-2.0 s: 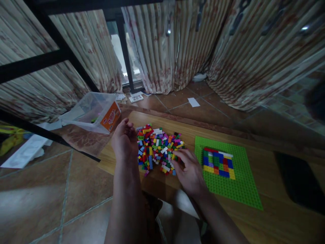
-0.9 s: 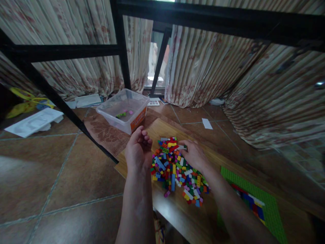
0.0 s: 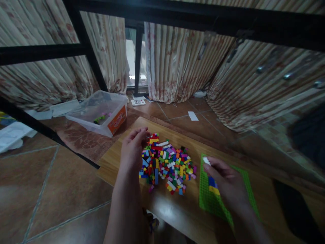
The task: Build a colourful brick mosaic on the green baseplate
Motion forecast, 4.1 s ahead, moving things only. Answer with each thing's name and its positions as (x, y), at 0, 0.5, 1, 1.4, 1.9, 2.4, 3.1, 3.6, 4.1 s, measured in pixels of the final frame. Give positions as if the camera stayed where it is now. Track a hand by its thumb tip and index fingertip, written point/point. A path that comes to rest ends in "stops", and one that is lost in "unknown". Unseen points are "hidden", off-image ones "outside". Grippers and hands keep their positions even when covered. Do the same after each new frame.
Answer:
long white brick: (207, 161) (193, 178) (188, 176) hidden hidden hidden (191, 180) stops
small yellow brick: hidden hidden hidden hidden hidden (200, 169) (204, 166) (205, 171) (191, 167)
left hand: (150, 130)/(149, 130) (163, 139)/(164, 136) (164, 144)/(164, 140) (169, 146)/(169, 143) (172, 160)/(175, 158) (204, 167)/(204, 167) (206, 171)/(206, 169) (204, 169)/(202, 165) (190, 164)/(188, 160)
right hand: (204, 165)/(203, 159) (196, 181)/(191, 178) (187, 180)/(187, 178) (196, 174)/(191, 168) (191, 173)/(189, 169) (196, 171)/(195, 164) (207, 168)/(203, 168) (209, 168)/(203, 167) (191, 169)/(187, 167)

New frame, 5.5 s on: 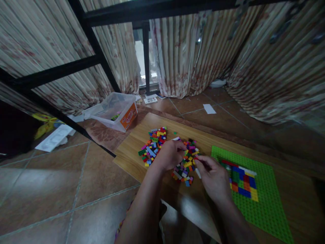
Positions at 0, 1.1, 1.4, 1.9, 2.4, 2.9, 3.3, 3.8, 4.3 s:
left hand: (182, 154)/(189, 155) (154, 132)/(155, 128) (180, 139)/(177, 135) (229, 163)/(226, 165) (220, 164)/(227, 161) (220, 164)/(225, 159) (222, 167)/(223, 158) stops
right hand: (196, 160)/(195, 159) (204, 159)/(197, 158) (210, 161)/(204, 156) (230, 172)/(225, 165) (225, 168)/(226, 169) (251, 168)/(246, 166) (231, 161)/(240, 156) (226, 161)/(233, 158) (232, 160)/(233, 158)

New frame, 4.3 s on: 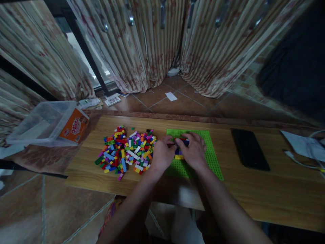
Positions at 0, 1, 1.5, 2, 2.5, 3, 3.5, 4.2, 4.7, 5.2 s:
left hand: (174, 147)/(173, 138) (176, 142)/(177, 140) (175, 143)/(177, 144) (176, 142)/(175, 138) (168, 141)/(169, 139) (171, 143)/(172, 140) (163, 140)/(169, 139) (167, 140)/(173, 139) (167, 141)/(171, 138) (157, 136)/(162, 135)
right hand: (179, 138)/(182, 136) (189, 144)/(191, 139) (184, 146)/(189, 139) (184, 146)/(189, 140) (184, 147)/(189, 140) (185, 147)/(188, 140) (187, 145)/(188, 139) (202, 140)/(199, 136) (199, 140)/(196, 138) (198, 142)/(196, 140)

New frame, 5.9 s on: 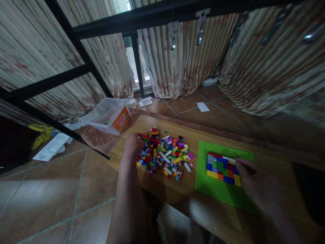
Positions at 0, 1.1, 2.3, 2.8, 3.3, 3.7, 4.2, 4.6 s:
small lime green brick: hidden (194, 140) (218, 152) (221, 158) (220, 157) (176, 141) hidden hidden
small lilac brick: hidden (197, 142) (221, 154) (224, 156) (226, 159) (203, 162) (189, 155) hidden
left hand: (140, 143)/(143, 136) (197, 146)/(192, 145) (226, 158)/(221, 160) (233, 163)/(225, 165) (232, 164)/(221, 164) (182, 146)/(176, 146) (169, 149)/(169, 149) (157, 142)/(160, 140)
right hand: (236, 163)/(235, 162) (232, 159)/(229, 155) (222, 161)/(220, 156) (226, 158)/(223, 156) (229, 158)/(223, 161) (202, 161)/(200, 161) (190, 159)/(189, 156) (189, 160)/(189, 153)

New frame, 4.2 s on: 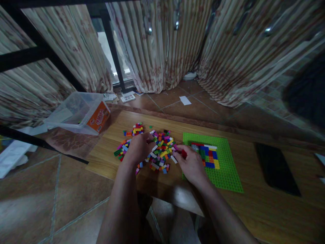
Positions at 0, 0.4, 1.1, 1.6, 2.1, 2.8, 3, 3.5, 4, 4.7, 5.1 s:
small pink brick: hidden hidden hidden hidden hidden hidden hidden (166, 138) (183, 142) (180, 144) (171, 141)
left hand: (154, 144)/(154, 144) (142, 139)/(145, 137) (135, 133)/(137, 129) (138, 136)/(139, 140) (154, 136)/(156, 134) (152, 138)/(155, 136) (152, 139)/(156, 138) (168, 136)/(166, 133) (186, 144)/(183, 143) (184, 144)/(180, 144) (174, 142)/(172, 141)
right hand: (175, 152)/(175, 148) (175, 153)/(174, 146) (182, 152)/(179, 148) (181, 153)/(179, 149) (182, 152)/(179, 149) (182, 152)/(178, 149) (182, 152)/(178, 149) (179, 151)/(176, 147) (184, 143)/(183, 144) (182, 145)/(180, 145) (173, 150)/(169, 148)

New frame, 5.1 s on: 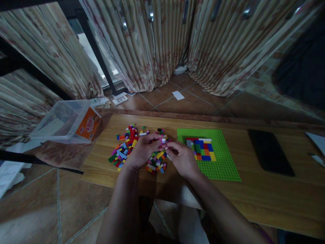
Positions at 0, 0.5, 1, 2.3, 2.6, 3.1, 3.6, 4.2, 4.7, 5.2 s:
small pink brick: (164, 141) (171, 143) (169, 145) hidden hidden hidden hidden hidden hidden hidden
small purple brick: hidden hidden hidden hidden (154, 134) (173, 140) (176, 143) (178, 140) (168, 146) (165, 147)
left hand: (167, 142)/(165, 140) (174, 145)/(171, 143) (149, 143)/(148, 142) (153, 139)/(160, 136) (154, 137)/(157, 137) (178, 147)/(176, 143) (179, 141)/(176, 143) (171, 138)/(171, 139) (146, 135)/(147, 135) (146, 140)/(154, 135)
right hand: (167, 149)/(164, 148) (169, 144)/(169, 144) (168, 147)/(167, 147) (174, 149)/(169, 149) (174, 148)/(170, 147) (174, 144)/(174, 138) (176, 146)/(173, 142) (176, 143)/(175, 137) (169, 151)/(164, 146) (169, 153)/(163, 147)

